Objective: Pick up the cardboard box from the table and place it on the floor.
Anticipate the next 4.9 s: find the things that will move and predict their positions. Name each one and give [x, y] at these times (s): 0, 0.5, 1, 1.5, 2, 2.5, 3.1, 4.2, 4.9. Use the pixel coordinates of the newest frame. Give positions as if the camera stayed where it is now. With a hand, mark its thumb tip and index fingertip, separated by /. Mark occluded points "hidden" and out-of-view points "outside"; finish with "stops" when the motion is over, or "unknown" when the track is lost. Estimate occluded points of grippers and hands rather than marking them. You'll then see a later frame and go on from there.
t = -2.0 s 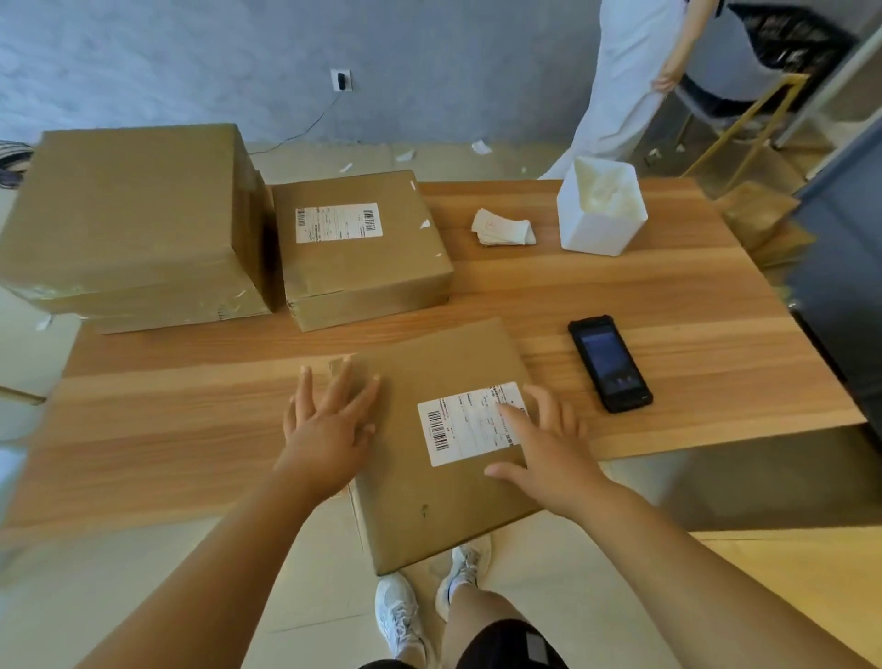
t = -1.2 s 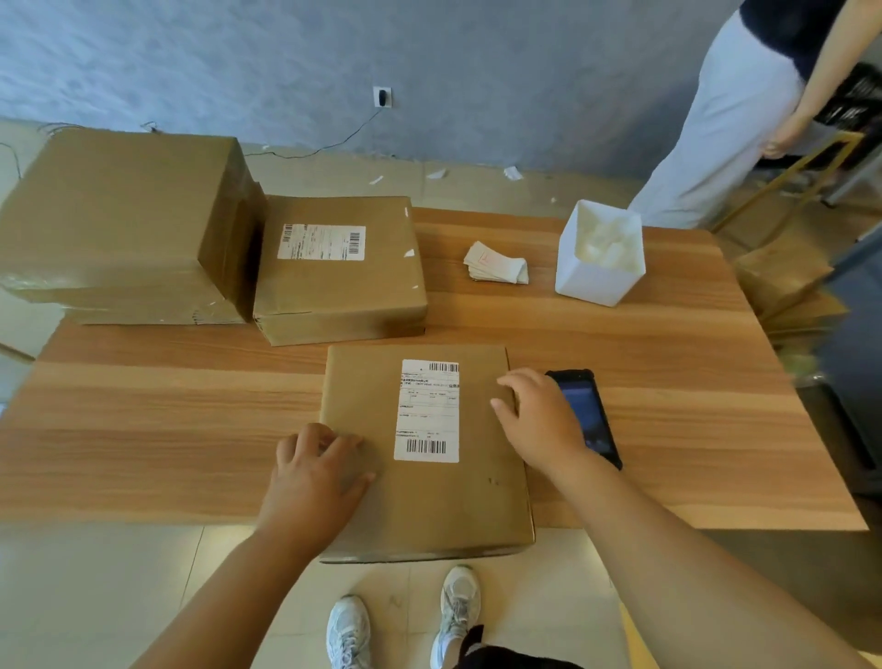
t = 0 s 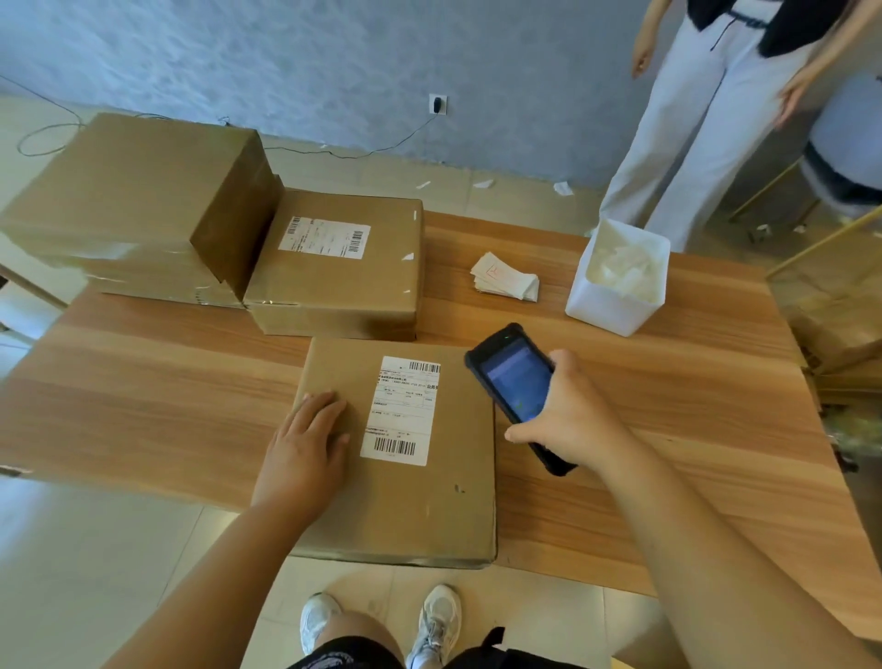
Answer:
black handheld scanner: [524, 396] [506, 466] [534, 452] [571, 461] stops
white sticker with red print: hidden hidden hidden hidden hidden hidden [514, 287] [451, 390] [375, 387]
left hand: [345, 435]/[342, 402] [341, 441]/[333, 412] [347, 439]/[343, 410] [372, 429]/[361, 411] [379, 365]/[376, 366] [398, 289]/[399, 270] [399, 286]/[392, 280] [389, 399]/[401, 403] [348, 399]/[360, 406]
right hand: [501, 435]/[537, 370] [527, 519]/[510, 447] [520, 497]/[548, 435] [543, 467]/[595, 449] [532, 385]/[552, 385] [516, 278]/[533, 289] [531, 300]/[537, 305] [478, 404]/[474, 402] [377, 400]/[372, 392]

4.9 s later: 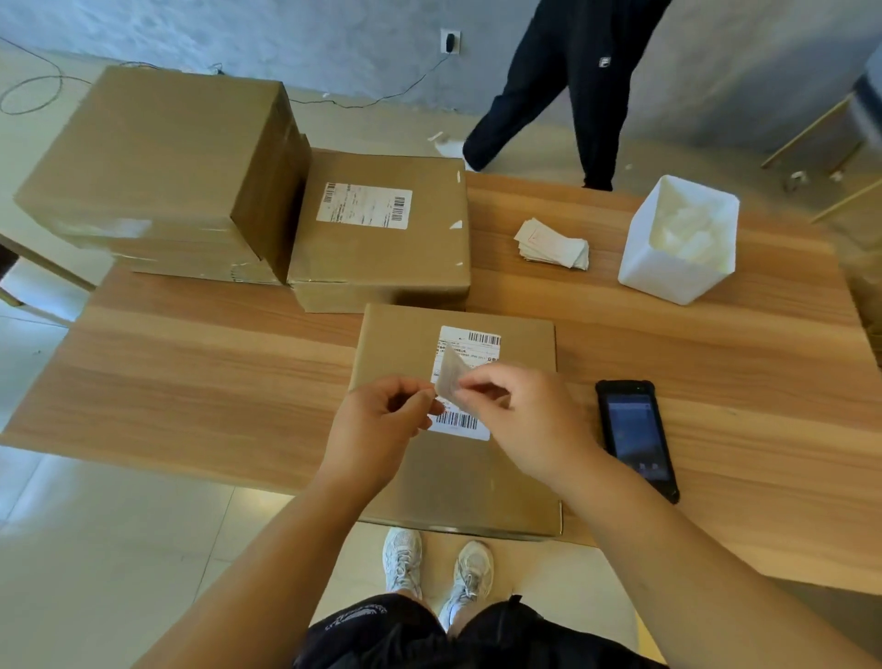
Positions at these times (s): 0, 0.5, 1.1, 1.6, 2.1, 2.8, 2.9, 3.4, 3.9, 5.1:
white sticker with red print: [453, 377] [425, 365] [434, 363] [417, 393] [424, 388] [439, 376] [440, 376] [423, 392] [418, 396] [449, 382]
left hand: [425, 389]/[440, 397] [419, 389]/[439, 378] [420, 376]/[438, 353] [418, 365]/[433, 348] [417, 373]/[433, 344] [430, 383]/[447, 351] [431, 382]/[448, 352] [435, 359]/[442, 357] [427, 354]/[436, 354] [438, 367]/[444, 361]
right hand: [457, 390]/[450, 381] [429, 378]/[423, 379] [454, 365]/[438, 380] [448, 359]/[427, 364] [441, 352]/[425, 352] [450, 355]/[440, 359] [456, 359]/[442, 365] [455, 365]/[436, 375] [444, 361]/[427, 369] [452, 364]/[434, 368]

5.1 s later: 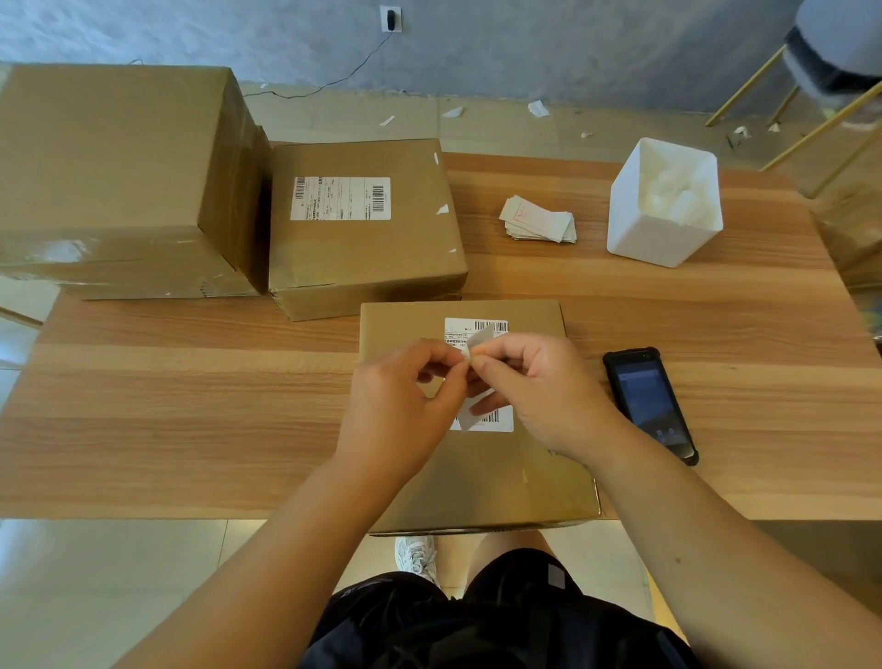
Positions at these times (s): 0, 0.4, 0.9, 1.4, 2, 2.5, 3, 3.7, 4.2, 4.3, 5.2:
white sticker with red print: [475, 379] [483, 386] [496, 389] [487, 390] [492, 401] [490, 395] [488, 352] [491, 338] [576, 320] [607, 311] [813, 224]
pale sticker backing paper: hidden hidden hidden hidden hidden hidden hidden [475, 352] [505, 312] [525, 299] [703, 139]
left hand: [464, 364]/[468, 357] [458, 371]/[465, 380] [469, 375]/[474, 377] [479, 373]/[482, 369] [467, 360]/[471, 354] [471, 358]/[477, 351] [470, 363]/[468, 360] [460, 358]/[464, 364] [461, 323]/[459, 325] [473, 308]/[473, 310] [705, 147]/[700, 146]
right hand: [475, 359]/[456, 366] [470, 367]/[455, 379] [477, 370]/[468, 379] [492, 371]/[479, 390] [483, 359]/[470, 366] [482, 357]/[470, 363] [476, 361]/[465, 366] [495, 356]/[484, 360] [617, 331]/[605, 337] [654, 325]/[642, 329] [827, 227]/[824, 230]

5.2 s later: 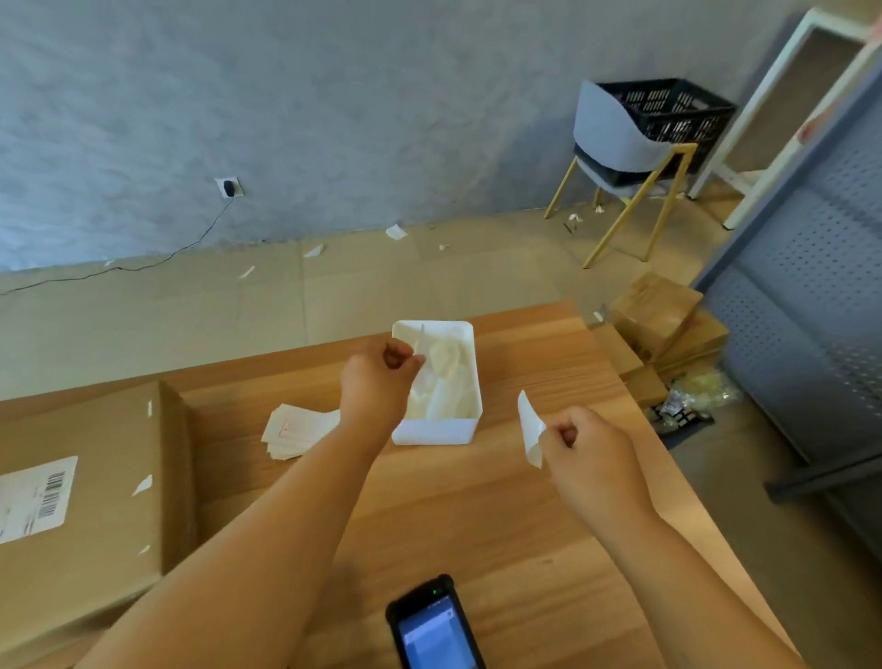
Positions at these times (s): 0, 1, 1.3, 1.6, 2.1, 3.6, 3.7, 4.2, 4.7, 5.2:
white sticker with red print: [531, 429] [386, 538] [281, 590] outside outside outside outside outside outside hidden
left hand: [418, 354]/[411, 356] [351, 543]/[359, 564] [210, 617]/[221, 632] outside outside outside outside outside outside unknown
right hand: [545, 429]/[539, 438] [382, 586]/[389, 591] [313, 633]/[310, 606] outside outside outside outside outside outside outside

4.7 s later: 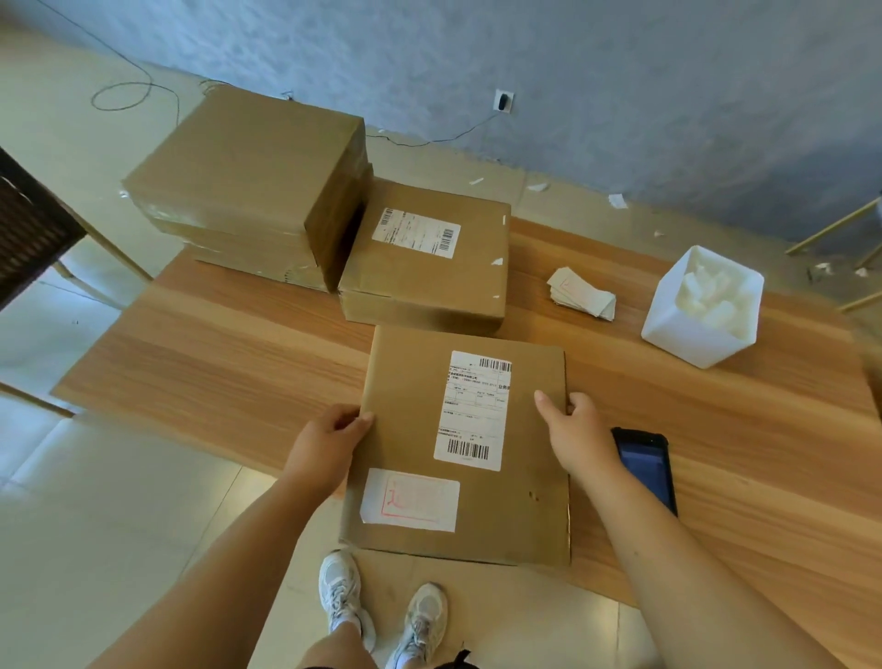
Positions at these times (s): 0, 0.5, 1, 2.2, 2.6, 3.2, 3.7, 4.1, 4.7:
flat cardboard box with shipping label: [462, 441] [205, 340] outside outside outside outside outside outside outside
white sticker with red print: [411, 501] [152, 448] outside hidden hidden hidden hidden hidden outside
left hand: [368, 411]/[371, 408] [41, 354]/[55, 334] outside outside outside outside outside outside outside
right hand: [537, 388]/[547, 396] [311, 268]/[324, 267] outside outside outside outside outside outside outside

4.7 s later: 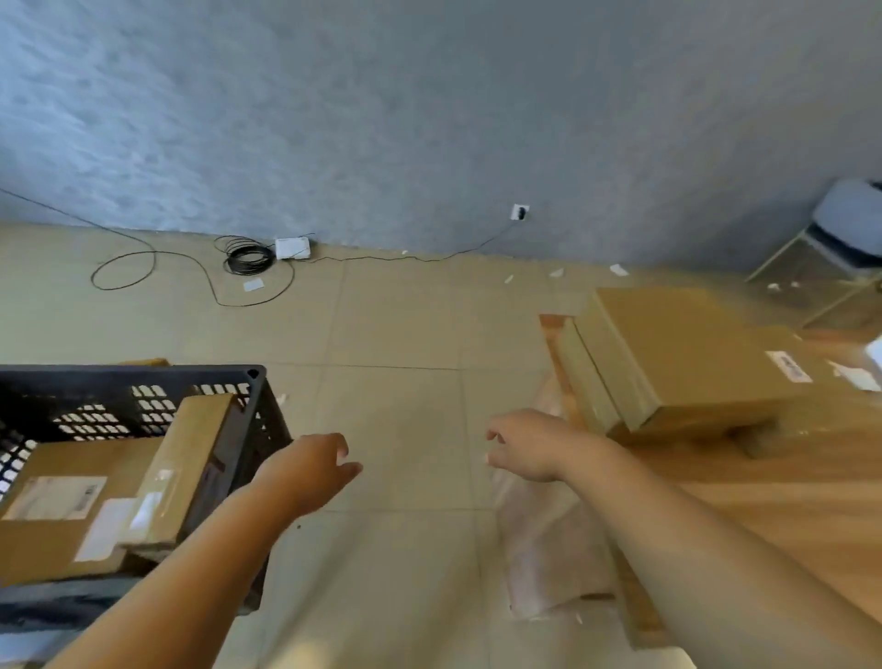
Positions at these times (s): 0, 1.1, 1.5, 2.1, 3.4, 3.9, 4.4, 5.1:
cardboard box with shipping label and white scraps: [799, 379] [799, 379] [811, 380] [879, 428] outside stops
left hand: [362, 457]/[347, 447] [859, 468]/[837, 462] [835, 440]/[809, 407] outside outside/[850, 441] outside/[855, 448] outside/[851, 448] outside/[869, 432]
right hand: [483, 453]/[487, 440] outside outside outside outside outside outside outside

